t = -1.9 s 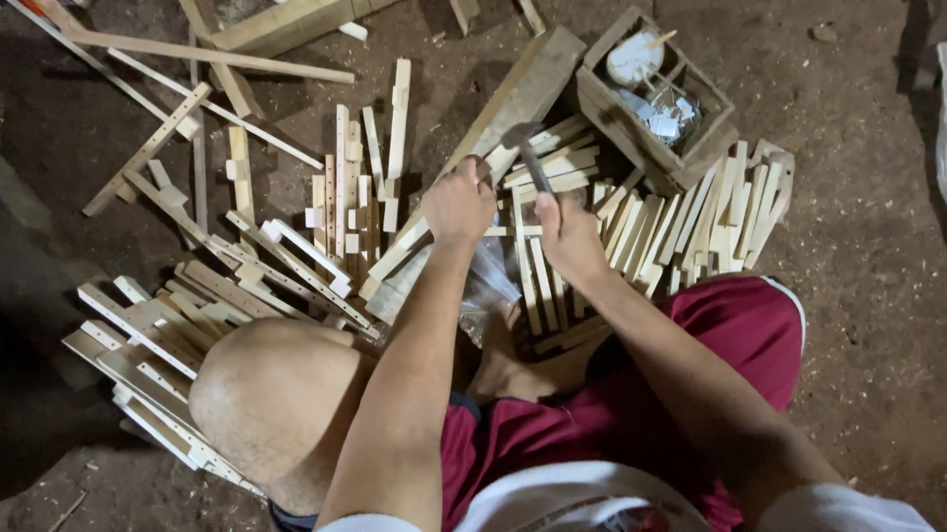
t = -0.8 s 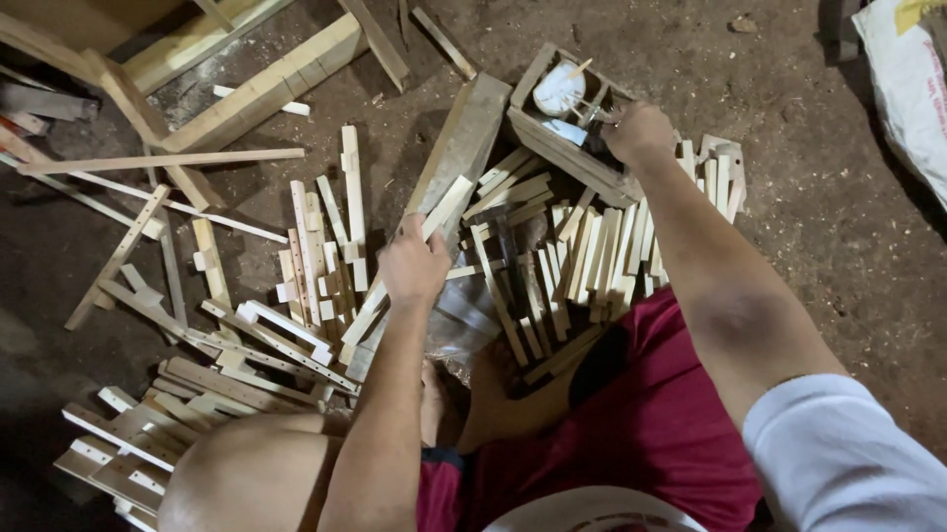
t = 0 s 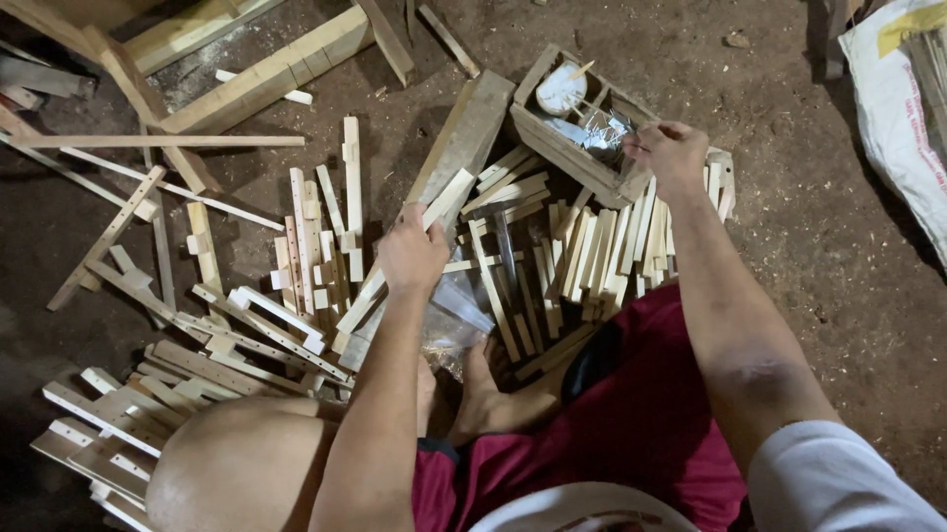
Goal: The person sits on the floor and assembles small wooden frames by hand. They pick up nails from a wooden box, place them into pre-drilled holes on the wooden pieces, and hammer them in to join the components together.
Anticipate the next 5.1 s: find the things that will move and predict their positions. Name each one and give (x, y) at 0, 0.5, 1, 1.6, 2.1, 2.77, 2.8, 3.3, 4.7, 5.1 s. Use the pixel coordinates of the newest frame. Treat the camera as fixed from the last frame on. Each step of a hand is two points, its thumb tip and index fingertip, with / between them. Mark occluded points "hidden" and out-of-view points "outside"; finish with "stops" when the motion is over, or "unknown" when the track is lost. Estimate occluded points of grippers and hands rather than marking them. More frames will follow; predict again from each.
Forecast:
claw hammer: (503, 239) (503, 239) (498, 236) (496, 194) (456, 222) (443, 227) (444, 228) (448, 217) (502, 254) (518, 247)
drilled wooden frame piece: (405, 259) (398, 263) (399, 265) (399, 263) (397, 265) (398, 269) (397, 270) (389, 272) (399, 299) (425, 250)
thick wooden beam: (450, 167) (450, 167) (450, 167) (450, 167) (450, 167) (450, 167) (450, 167) (450, 167) (450, 167) (461, 143)
small nail: (633, 136) (443, 207) (427, 215) hidden hidden hidden hidden hidden hidden hidden
left hand: (442, 228)/(428, 220) (441, 217)/(436, 210) (431, 219)/(435, 211) (436, 219)/(435, 213) (439, 224)/(436, 223) (439, 240)/(429, 242) (439, 238)/(429, 235) (436, 234)/(431, 226) (417, 326)/(370, 303) (448, 269)/(403, 247)
right hand: (646, 126)/(644, 130) (462, 198)/(458, 196) (493, 244)/(505, 237) (507, 245)/(507, 224) (493, 255)/(482, 219) (478, 253)/(465, 222) (479, 254)/(466, 223) (482, 250)/(473, 220) (494, 268)/(501, 254) (505, 266)/(509, 254)

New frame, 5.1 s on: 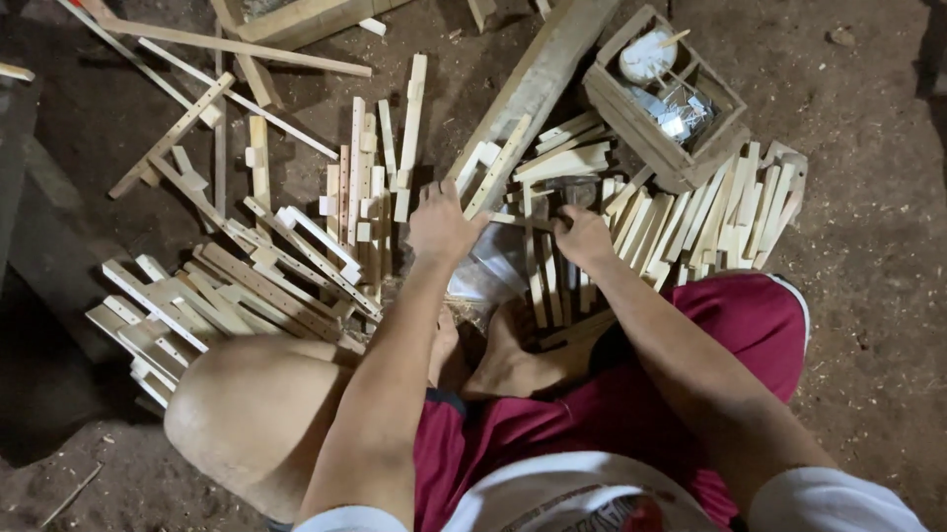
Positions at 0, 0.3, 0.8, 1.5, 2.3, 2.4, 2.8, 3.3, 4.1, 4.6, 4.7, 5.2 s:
claw hammer: (570, 210) (578, 229) (578, 229) (578, 229) (578, 229) (578, 229) (578, 229) (578, 229) (578, 229) (578, 229) (578, 229) (567, 211)
drilled wooden frame piece: (473, 199) (463, 195) (451, 200) (448, 207) (442, 208) stops
small nail: hidden hidden hidden hidden (547, 159) (551, 161) (555, 164) (531, 165) (511, 195) (509, 197) (508, 200) hidden
left hand: (492, 223)/(451, 194) (475, 214)/(451, 198) (470, 203)/(457, 180) (471, 181)/(466, 155) (556, 172)/(556, 170) (559, 173)/(562, 171) (553, 168)/(551, 169) (547, 170)/(549, 175) (512, 197)/(512, 210) (508, 204)/(505, 204) (512, 209)/(509, 206) (470, 169)/(472, 164)
right hand: (550, 229)/(555, 220) (588, 197)/(585, 190) (660, 123)/(671, 106) (694, 116)/(703, 114) (551, 163)/(553, 154) (552, 161)/(553, 154) (557, 164)/(554, 163) (661, 124)/(654, 124) (523, 198)/(515, 201) (520, 191)/(515, 188) (514, 205)/(505, 195) (549, 243)/(578, 231)

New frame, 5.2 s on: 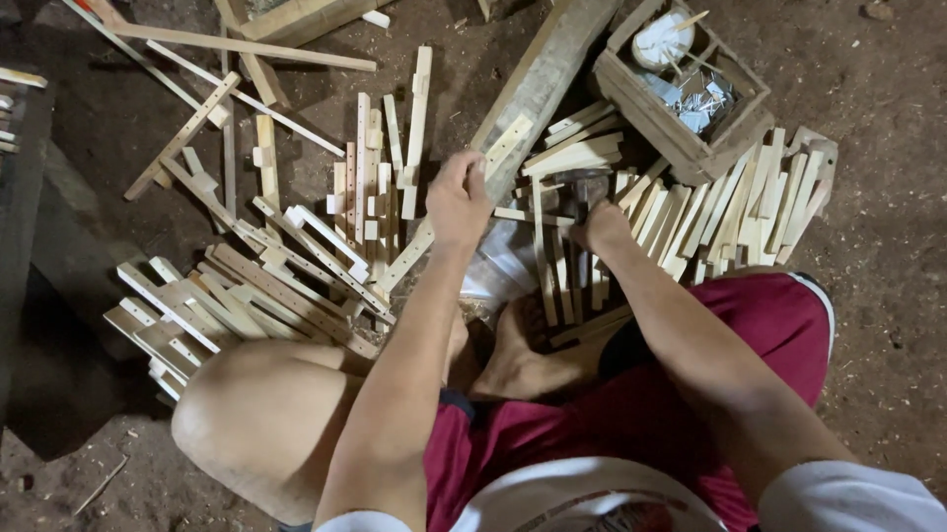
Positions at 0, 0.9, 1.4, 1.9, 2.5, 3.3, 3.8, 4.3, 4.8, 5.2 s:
claw hammer: (583, 207) (523, 173) (507, 173) (522, 171) (500, 175) (579, 210) stops
drilled wooden frame piece: (451, 204) (457, 208) (457, 205) (451, 212) (460, 206) (443, 182) (473, 201) (461, 214) stops
left hand: (482, 165)/(484, 159) (491, 177)/(489, 168) (493, 186)/(487, 168) (497, 187)/(483, 165) (493, 187)/(476, 164) (415, 161)/(414, 193) (510, 199)/(498, 180) (501, 188)/(486, 174) (499, 188)/(486, 179) (505, 180)/(492, 158)
right hand: (565, 238)/(595, 225) (553, 213)/(553, 230) (540, 213)/(549, 235) (553, 218)/(534, 223) (530, 209)/(537, 218) (578, 173)/(568, 188) (601, 127)/(600, 145) (700, 113)/(694, 87) (712, 86)/(732, 78) (715, 93)/(718, 76)

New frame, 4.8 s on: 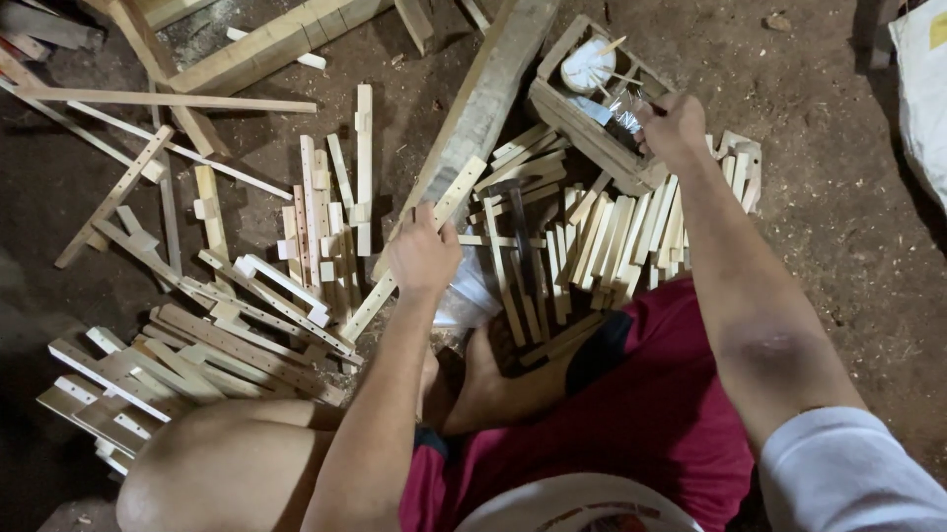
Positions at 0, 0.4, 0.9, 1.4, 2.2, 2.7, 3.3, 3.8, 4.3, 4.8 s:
small nail: hidden hidden hidden (525, 209) (491, 207) (507, 209) (506, 217) (476, 234) (473, 239) hidden
left hand: (449, 221)/(436, 213) (453, 214)/(438, 193) (452, 218)/(439, 197) (493, 217)/(471, 188) (487, 212)/(488, 210) (498, 209)/(503, 209) (512, 229)/(508, 230) (474, 243)/(477, 245) (474, 248)/(476, 249) (441, 226)/(440, 222)
right hand: (636, 109)/(654, 99) (639, 115)/(640, 100) (628, 119)/(616, 119) (532, 211)/(534, 209) (495, 202)/(488, 202) (520, 201)/(520, 207) (556, 181)/(555, 166) (481, 230)/(477, 229) (485, 223)/(485, 221) (500, 231)/(504, 222)

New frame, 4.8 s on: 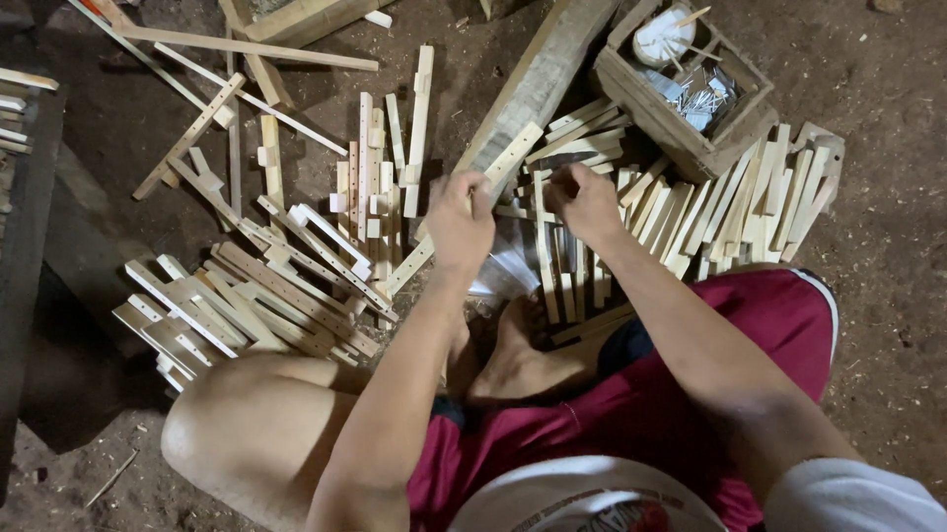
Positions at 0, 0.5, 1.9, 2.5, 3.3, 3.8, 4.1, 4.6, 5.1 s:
claw hammer: (567, 239) (574, 198) (519, 180) (518, 177) (578, 186) (563, 195) stops
drilled wooden frame piece: (459, 211) (465, 209) (466, 210) (465, 212) (474, 181) (413, 210) (316, 244) (290, 287) (278, 277)
left hand: (490, 186)/(490, 182) (495, 178)/(498, 173) (507, 189)/(485, 170) (499, 195)/(482, 177) (468, 197)/(461, 192) (387, 210)/(392, 215) (297, 261)/(302, 263) (279, 292)/(267, 288) (342, 218)/(334, 208)
right hand: (548, 200)/(554, 191) (559, 226)/(579, 222) (550, 222)/(540, 226) (542, 213)/(549, 228) (597, 198)/(582, 219) (456, 250)/(476, 242) (334, 289)/(339, 278) (332, 272)/(334, 273) (416, 175)/(419, 164)

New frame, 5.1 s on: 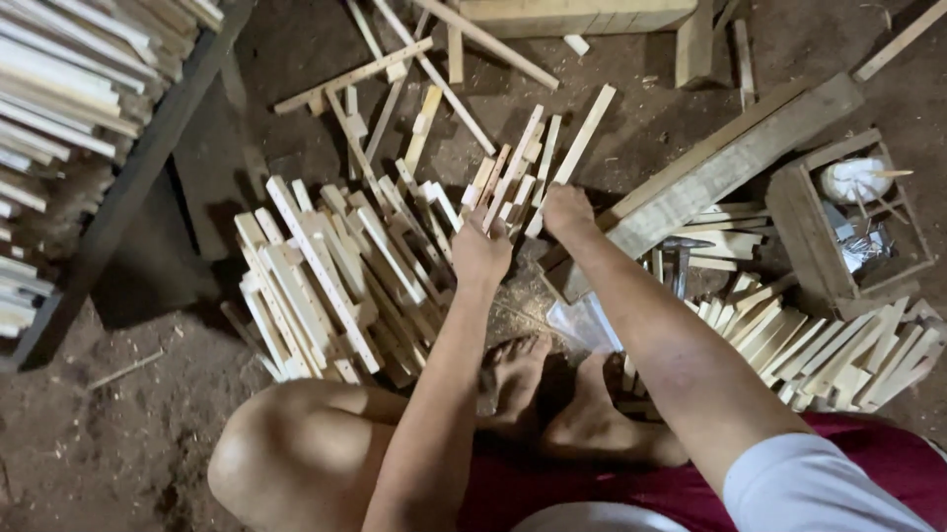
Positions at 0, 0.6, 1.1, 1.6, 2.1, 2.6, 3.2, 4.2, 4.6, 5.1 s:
wooden strip with two blocks: (573, 158) (660, 235) (693, 223) (691, 216) (678, 235) stops
short wooden stick: hidden hidden (783, 307) (761, 299) (773, 309) (796, 299) (790, 272) (755, 242) (761, 240) (797, 252)
thin glue applicator stick: (892, 210) (892, 210) (892, 210) (892, 210) (892, 210) (892, 210) (892, 210) (895, 196) (934, 201) (870, 239)
left hand: (499, 222)/(487, 208) (631, 235)/(612, 216) (651, 252)/(644, 235) (658, 235)/(652, 205) (739, 273)/(730, 255) (748, 331)/(740, 311) (791, 290)/(771, 269) (756, 259)/(744, 238) (761, 251)/(744, 243) (788, 265)/(779, 259)
right hand: (548, 200)/(550, 190) (597, 281)/(601, 285) (751, 322)/(752, 318) (757, 324)/(761, 333) (768, 317)/(768, 323) (816, 291)/(807, 310) (871, 255)/(861, 254) (916, 218)/(885, 222) (928, 198)/(917, 199) (900, 265)/(875, 271)

